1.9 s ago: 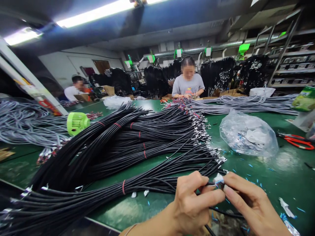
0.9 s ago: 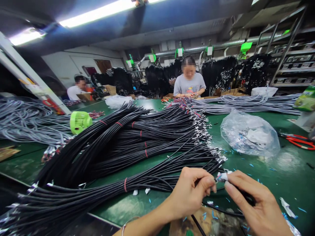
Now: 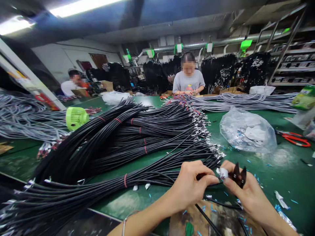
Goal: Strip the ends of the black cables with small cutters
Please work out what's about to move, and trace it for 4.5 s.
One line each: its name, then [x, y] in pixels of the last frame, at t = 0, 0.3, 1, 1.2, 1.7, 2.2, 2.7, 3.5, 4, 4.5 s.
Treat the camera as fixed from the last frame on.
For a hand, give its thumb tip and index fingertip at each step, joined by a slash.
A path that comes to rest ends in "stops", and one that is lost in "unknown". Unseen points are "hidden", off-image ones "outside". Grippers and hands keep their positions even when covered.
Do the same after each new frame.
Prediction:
small dark cutters: [239, 177] [241, 177] [245, 177] [243, 176] [243, 176] [241, 186] [240, 187] [240, 188] [247, 185] [246, 182]
black cable: [207, 176] [207, 175] [210, 173] [213, 173] [213, 176] [211, 170] [211, 173] [209, 174] [207, 176] [205, 178]
left hand: [216, 177]/[217, 183] [212, 174]/[215, 190] [214, 177]/[219, 170] [215, 176]/[224, 172] [214, 176]/[224, 175] [212, 174]/[217, 171] [213, 175]/[219, 172] [216, 167]/[209, 182] [215, 176]/[218, 182] [215, 180]/[218, 186]

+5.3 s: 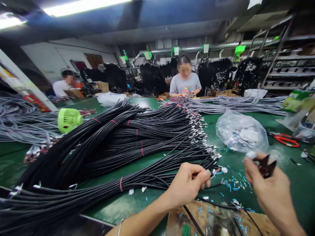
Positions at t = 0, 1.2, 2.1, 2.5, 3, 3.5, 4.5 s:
small dark cutters: [266, 168] [245, 185] [242, 187] [248, 189] [249, 189] [248, 182] [252, 186]
left hand: [211, 172]/[209, 191] [213, 177]/[213, 185] [213, 175]/[213, 192] [213, 176]/[212, 196] [213, 177]/[212, 189] [214, 179]/[212, 189] [214, 179]/[210, 186]
right hand: [238, 161]/[239, 161] [223, 177]/[223, 179] [224, 178]/[224, 175] [225, 178]/[223, 166] [226, 180]/[224, 170] [224, 175]/[223, 167] [227, 176]/[228, 164]

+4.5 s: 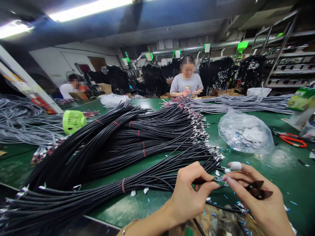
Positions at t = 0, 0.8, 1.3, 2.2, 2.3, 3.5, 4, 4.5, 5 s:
small dark cutters: [257, 191] [254, 190] [249, 184] [252, 189] [250, 187] [276, 179] [246, 175] [258, 191] [246, 194]
black cable: [207, 181] [210, 182] [208, 181] [210, 183] [210, 183] [212, 190] [216, 208] hidden hidden
black cable: hidden hidden hidden hidden hidden hidden [215, 171] [214, 172] [208, 171]
left hand: [217, 182]/[213, 189] [215, 183]/[213, 192] [216, 181]/[215, 189] [217, 183]/[216, 190] [217, 185]/[215, 191] [212, 174]/[211, 182] [216, 174]/[217, 172] [219, 175]/[222, 174] [213, 172]/[213, 175]
right hand: [230, 179]/[231, 166] [228, 182]/[226, 168] [225, 180]/[222, 168] [228, 180]/[226, 169] [227, 181]/[224, 170] [250, 165]/[248, 159] [238, 169]/[232, 166] [237, 179]/[231, 173] [228, 182]/[224, 171]

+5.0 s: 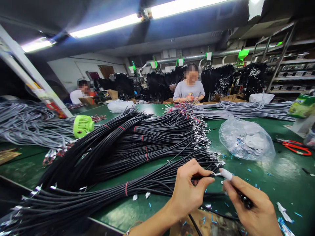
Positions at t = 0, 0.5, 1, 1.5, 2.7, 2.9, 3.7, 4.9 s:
small dark cutters: [245, 199] [246, 208] [235, 202] [242, 199] [256, 218] [250, 195] [256, 182] [247, 196]
black cable: [208, 176] [206, 174] [204, 173] [207, 181] [212, 187] [214, 192] [209, 181] [209, 187]
left hand: [213, 177]/[213, 180] [207, 173]/[211, 174] [213, 174]/[213, 184] [217, 185]/[211, 187] [222, 183]/[219, 204] [232, 196]/[220, 197] [216, 181]/[219, 187] [218, 190]/[217, 195]
right hand: [227, 187]/[223, 177] [230, 192]/[224, 183] [227, 191]/[220, 175] [225, 191]/[218, 179] [234, 193]/[231, 192] [227, 187]/[229, 199] [235, 174]/[239, 180] [224, 189]/[223, 193]

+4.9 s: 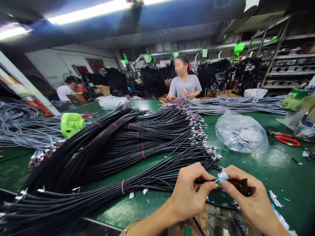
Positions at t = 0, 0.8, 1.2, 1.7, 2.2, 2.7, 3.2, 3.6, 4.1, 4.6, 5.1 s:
small dark cutters: [244, 187] [248, 187] hidden hidden hidden hidden hidden hidden [240, 193] [246, 183] [236, 183]
left hand: [216, 183]/[214, 188] [210, 179]/[214, 186] [210, 178]/[211, 182] [207, 180]/[210, 184] [207, 179]/[210, 185] [205, 178]/[210, 186] [203, 178]/[210, 187] [205, 177]/[210, 175] [207, 172]/[211, 187] [216, 184]/[217, 186] [215, 182]/[216, 182]
right hand: [221, 182]/[220, 186] [223, 178]/[226, 189] [228, 179]/[223, 170] [222, 184]/[214, 172] [222, 185]/[212, 175] [220, 184]/[210, 176] [219, 184]/[211, 175] [220, 182]/[212, 173] [224, 183]/[217, 175] [221, 178]/[226, 186] [220, 180]/[222, 187]

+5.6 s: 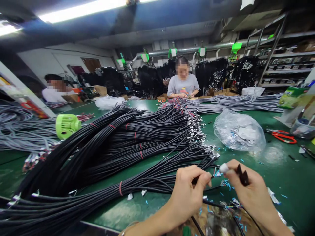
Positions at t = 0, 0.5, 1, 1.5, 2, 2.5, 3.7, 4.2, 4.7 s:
small dark cutters: [242, 176] [241, 183] [248, 183] [238, 187] [238, 188] [238, 188] [244, 182] [244, 182] [235, 172]
left hand: [208, 172]/[211, 190] [213, 178]/[215, 187] [211, 177]/[213, 186] [209, 174]/[211, 180] [209, 176]/[211, 182] [209, 177]/[211, 182] [211, 176]/[212, 187] [213, 180]/[214, 184] [215, 181]/[211, 186]
right hand: [228, 168]/[228, 173] [228, 172]/[230, 182] [221, 175]/[217, 169] [220, 181]/[211, 171] [219, 180]/[209, 173] [218, 182]/[210, 173] [222, 177]/[222, 178] [220, 178]/[222, 182] [217, 175]/[219, 176]

